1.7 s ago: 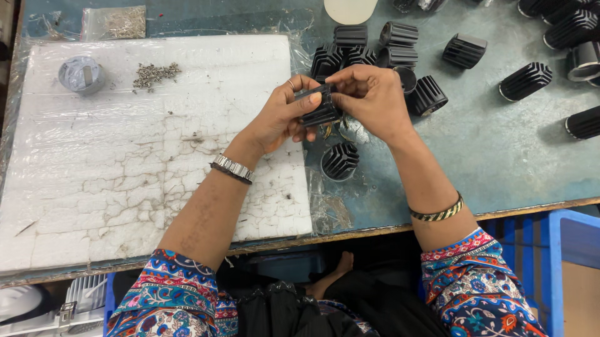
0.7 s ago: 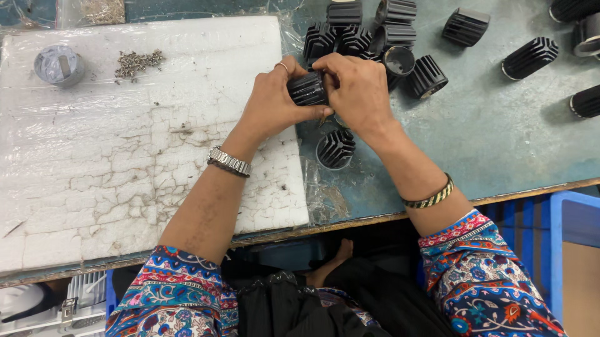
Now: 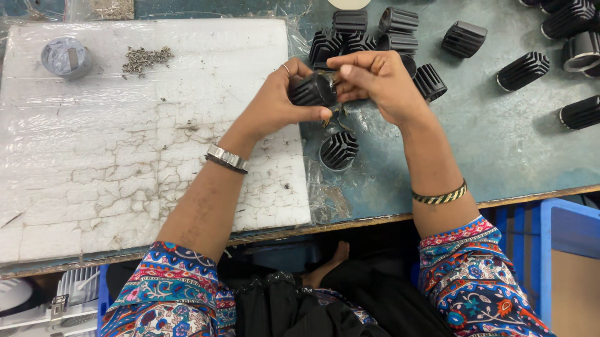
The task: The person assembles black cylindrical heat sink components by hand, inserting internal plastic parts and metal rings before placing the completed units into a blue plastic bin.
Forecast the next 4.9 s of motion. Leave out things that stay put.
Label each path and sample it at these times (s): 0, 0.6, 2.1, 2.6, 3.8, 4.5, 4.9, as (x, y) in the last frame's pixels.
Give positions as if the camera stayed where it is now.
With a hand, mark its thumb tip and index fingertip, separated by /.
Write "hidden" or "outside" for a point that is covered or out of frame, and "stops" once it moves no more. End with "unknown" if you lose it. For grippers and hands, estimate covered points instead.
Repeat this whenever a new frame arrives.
black finned heat sink: (312, 91) (321, 98) (320, 93) (329, 97) (310, 91) (310, 82) (312, 85)
left hand: (329, 115)/(312, 82) (329, 116)/(314, 78) (336, 114)/(325, 71) (339, 121)/(323, 76) (329, 115)/(316, 74) (325, 108)/(321, 67) (312, 81)/(315, 89)
right hand: (343, 73)/(330, 64) (336, 89)/(330, 77) (334, 89)/(331, 73) (336, 85)/(330, 76) (332, 83)/(329, 62) (340, 69)/(330, 66) (354, 55)/(352, 43)

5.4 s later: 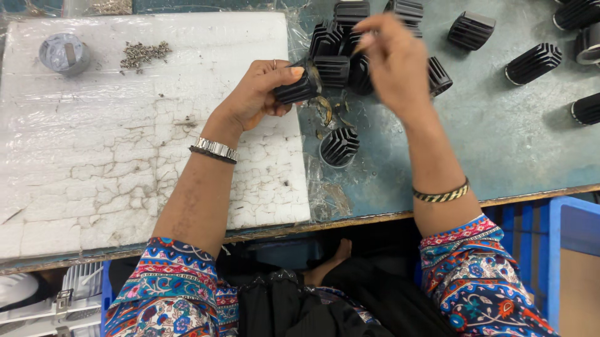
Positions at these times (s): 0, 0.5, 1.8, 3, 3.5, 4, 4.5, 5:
black finned heat sink: (297, 83) (301, 86) (300, 91) (300, 88) (313, 90) (307, 87) (313, 91) (305, 84)
left hand: (297, 68)/(293, 87) (309, 85)/(307, 83) (296, 69)/(296, 95) (291, 69)/(300, 89) (310, 105)/(318, 76) (319, 114)/(310, 69) (320, 115)/(320, 74) (311, 107)/(301, 68)
right hand: (366, 40)/(366, 29) (327, 87)/(328, 81) (322, 77)/(330, 70) (331, 70)/(331, 50) (332, 71)/(330, 66) (333, 68)/(327, 58) (330, 68)/(324, 69) (341, 58)/(340, 70)

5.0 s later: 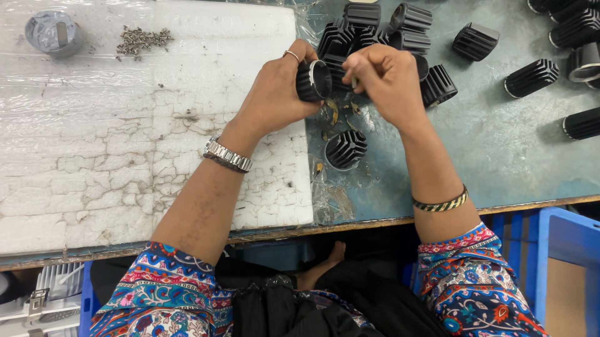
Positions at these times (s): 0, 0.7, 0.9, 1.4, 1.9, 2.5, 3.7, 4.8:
black finned heat sink: (314, 81) (315, 78) (313, 75) (319, 73) (318, 78) (319, 76) (323, 81) (294, 52)
left hand: (318, 104)/(311, 63) (317, 84)/(316, 57) (318, 76)/(312, 46) (321, 86)/(325, 44) (327, 87)/(327, 55) (324, 89)/(325, 53) (328, 98)/(329, 58) (302, 64)/(301, 32)
right hand: (352, 57)/(349, 69) (352, 75)/(344, 72) (343, 86)/(334, 83) (318, 103)/(317, 83) (318, 98)/(323, 94) (318, 102)/(318, 88) (322, 106)/(328, 91) (316, 84)/(316, 72)

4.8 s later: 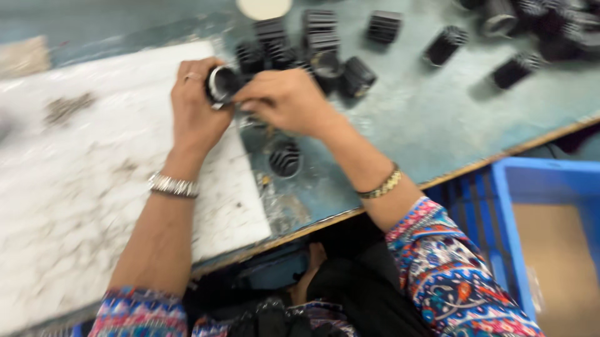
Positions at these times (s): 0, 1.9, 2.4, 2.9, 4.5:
black finned heat sink: (221, 84) hidden hidden hidden (198, 212)
left hand: (234, 93)/(220, 66) (190, 225)/(138, 208) unknown
right hand: (245, 109)/(242, 98) outside unknown

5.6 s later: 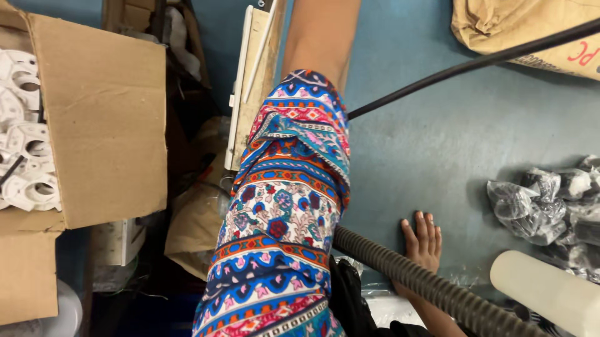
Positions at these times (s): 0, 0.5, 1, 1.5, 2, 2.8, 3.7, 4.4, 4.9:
right hand: (388, 250)/(407, 219) (387, 236)/(401, 205) (383, 244)/(383, 239) outside outside outside outside unknown

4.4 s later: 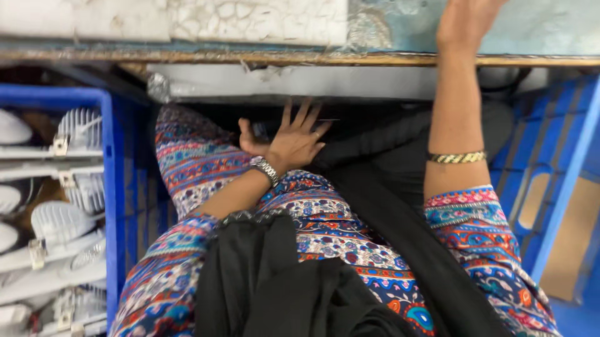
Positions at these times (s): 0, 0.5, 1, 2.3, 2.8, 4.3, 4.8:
left hand: (324, 140)/(328, 124) (330, 169)/(304, 160) (306, 1)/outside outside outside outside outside

